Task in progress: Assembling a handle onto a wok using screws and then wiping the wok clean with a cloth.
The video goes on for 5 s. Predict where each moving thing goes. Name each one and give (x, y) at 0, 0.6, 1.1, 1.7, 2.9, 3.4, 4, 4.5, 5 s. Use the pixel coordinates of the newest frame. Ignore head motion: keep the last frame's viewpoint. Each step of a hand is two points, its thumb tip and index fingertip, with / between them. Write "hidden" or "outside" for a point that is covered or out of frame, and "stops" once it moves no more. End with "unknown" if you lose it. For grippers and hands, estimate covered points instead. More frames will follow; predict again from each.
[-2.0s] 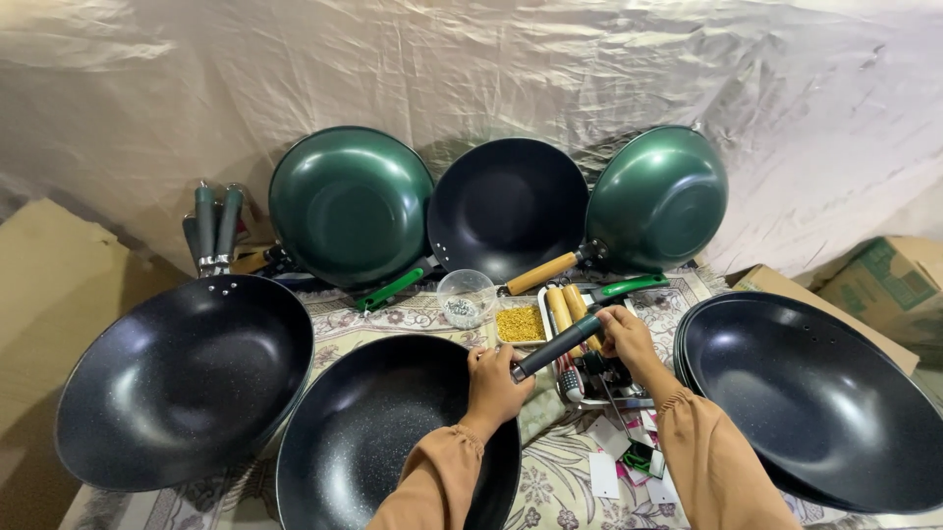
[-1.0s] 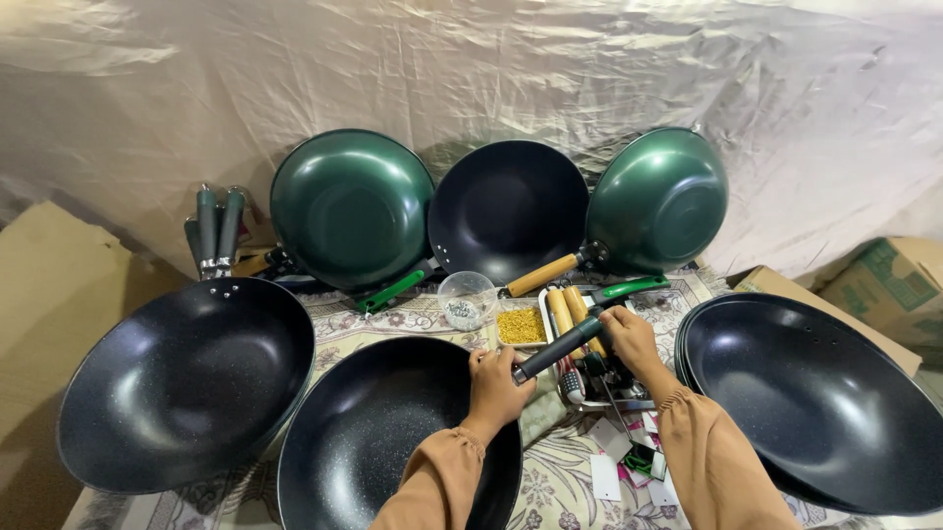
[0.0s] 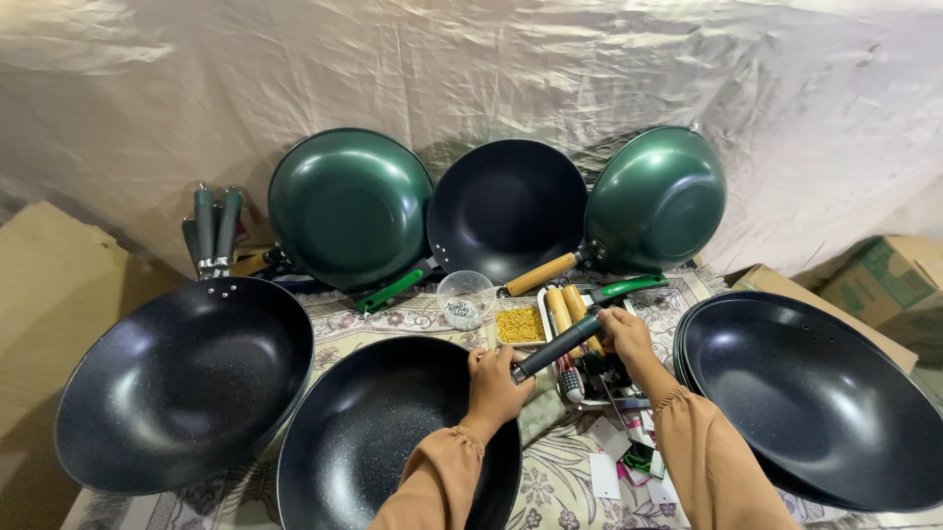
left hand: (532, 381)/(516, 363) (530, 381)/(516, 364) (531, 382)/(517, 364) (532, 383)/(518, 365) (534, 384)/(520, 366) (538, 390)/(526, 368) (521, 329)/(519, 324) (516, 328)/(511, 331) (509, 307)/(509, 312)
right hand: (600, 311)/(598, 325) (602, 312)/(599, 322) (601, 310)/(599, 318) (600, 310)/(599, 319) (602, 312)/(605, 323) (609, 325)/(610, 335) (528, 302)/(535, 306) (524, 320)/(526, 323) (519, 308)/(519, 307)

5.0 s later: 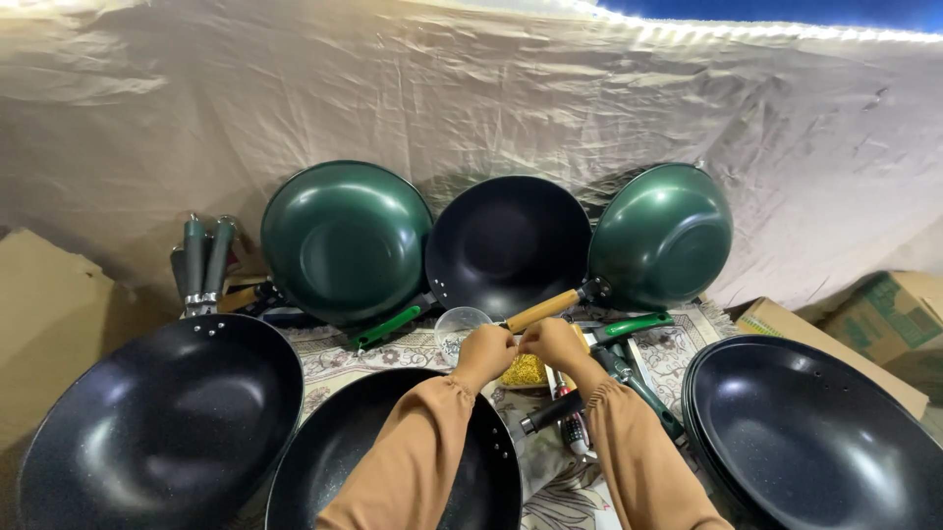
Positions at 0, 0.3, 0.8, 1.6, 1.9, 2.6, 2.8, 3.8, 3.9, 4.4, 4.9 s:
left hand: (511, 347)/(511, 352) (516, 345)/(516, 346) (519, 339)/(520, 342) (522, 336)/(524, 343) (527, 349)/(530, 357) (536, 371)/(534, 386) (537, 370)/(533, 384) (617, 423)/(603, 423) (612, 442)/(603, 434) (602, 439)/(597, 441) (579, 394)/(569, 389)
right hand: (521, 346)/(521, 345) (525, 341)/(523, 337) (525, 337)/(524, 334) (522, 340)/(523, 326) (526, 356)/(531, 350) (569, 371)/(577, 368) (573, 377)/(582, 373) (620, 392)/(618, 384) (621, 393)/(616, 384) (620, 395)/(617, 387) (613, 385)/(610, 378)

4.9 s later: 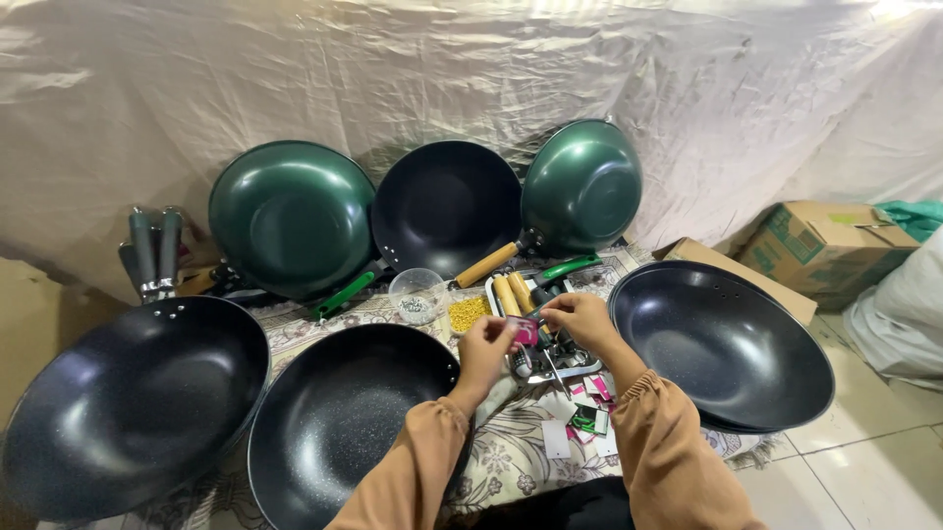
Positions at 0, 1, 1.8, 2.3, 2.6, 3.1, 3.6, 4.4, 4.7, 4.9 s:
pink and white hang tag: (523, 331) (472, 349) (477, 351) (476, 352) (476, 352) (472, 350) (470, 355) (463, 351) (457, 329) (448, 344)
left hand: (515, 327)/(508, 325) (472, 340)/(472, 335) (478, 342)/(477, 335) (479, 344)/(476, 334) (478, 343)/(474, 330) (458, 339)/(467, 328) (462, 344)/(465, 337) (460, 332)/(466, 333) (442, 328)/(445, 333) (435, 326)/(434, 328)
right hand: (543, 315)/(540, 311) (477, 328)/(478, 322) (473, 333)/(473, 322) (473, 330)/(474, 323) (473, 330)/(473, 323) (473, 331)/(474, 333) (466, 335)/(472, 336) (465, 333)/(472, 332) (467, 331)/(469, 329) (471, 328)/(473, 326)

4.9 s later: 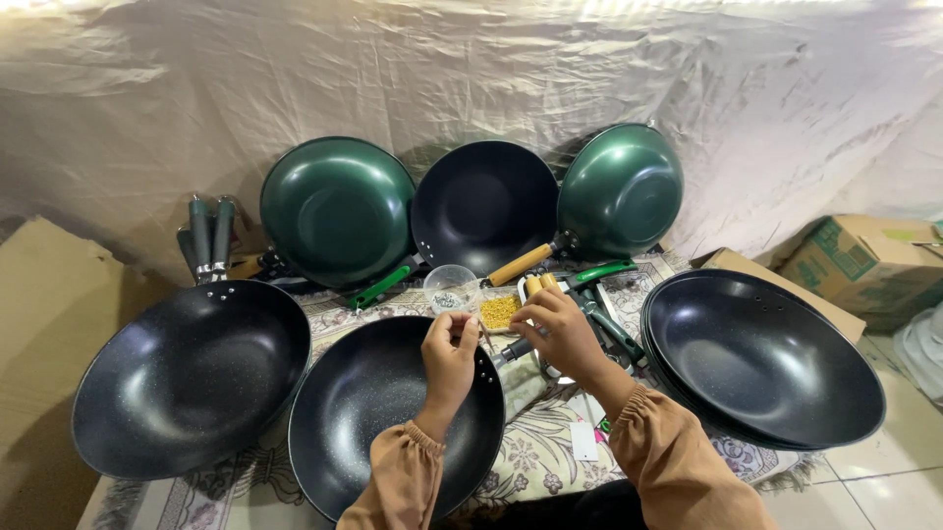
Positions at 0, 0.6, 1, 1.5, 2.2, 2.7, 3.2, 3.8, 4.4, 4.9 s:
pink and white hang tag: (486, 337) (475, 327) (482, 332) (485, 334) (487, 337) (498, 338) (536, 307) (582, 315) (595, 315) (596, 329)
left hand: (474, 319)/(473, 321) (462, 315)/(461, 318) (468, 314)/(468, 317) (473, 311)/(475, 314) (480, 311)/(482, 314) (488, 311)/(492, 315) (546, 296)/(544, 297) (584, 289)/(584, 291) (595, 292)/(593, 290) (592, 302)/(597, 293)
right hand: (510, 322)/(512, 321) (517, 316)/(517, 313) (512, 315)/(512, 311) (510, 320)/(509, 313) (508, 324)/(510, 313) (512, 325)/(515, 312) (557, 306)/(556, 296) (586, 294)/(587, 288) (601, 292)/(603, 292) (602, 309)/(602, 310)

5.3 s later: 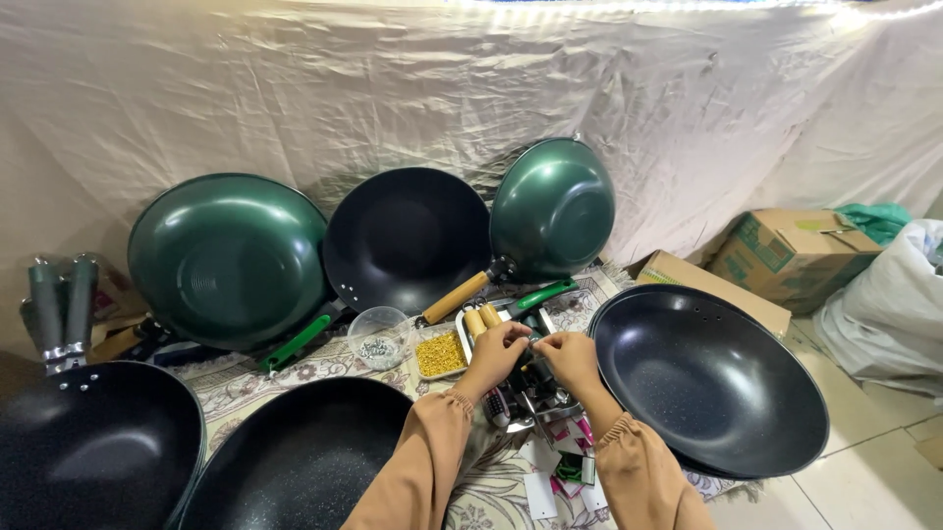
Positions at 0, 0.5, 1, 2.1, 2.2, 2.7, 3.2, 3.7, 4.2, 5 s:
left hand: (526, 340)/(531, 331) (532, 338)/(527, 327) (526, 332)/(516, 319) (531, 332)/(526, 319) (533, 334)/(530, 321) (525, 324)/(519, 310) (527, 326)/(521, 315) (527, 329)/(518, 313) (527, 327)/(516, 312) (535, 333)/(527, 316)
right hand: (536, 343)/(536, 346) (535, 343)/(537, 343) (534, 343)/(536, 342) (554, 328)/(555, 327) (550, 328)/(551, 327) (545, 341)/(548, 339) (532, 328)/(536, 333) (533, 331)/(538, 329) (535, 336)/(539, 318) (537, 337)/(537, 314)

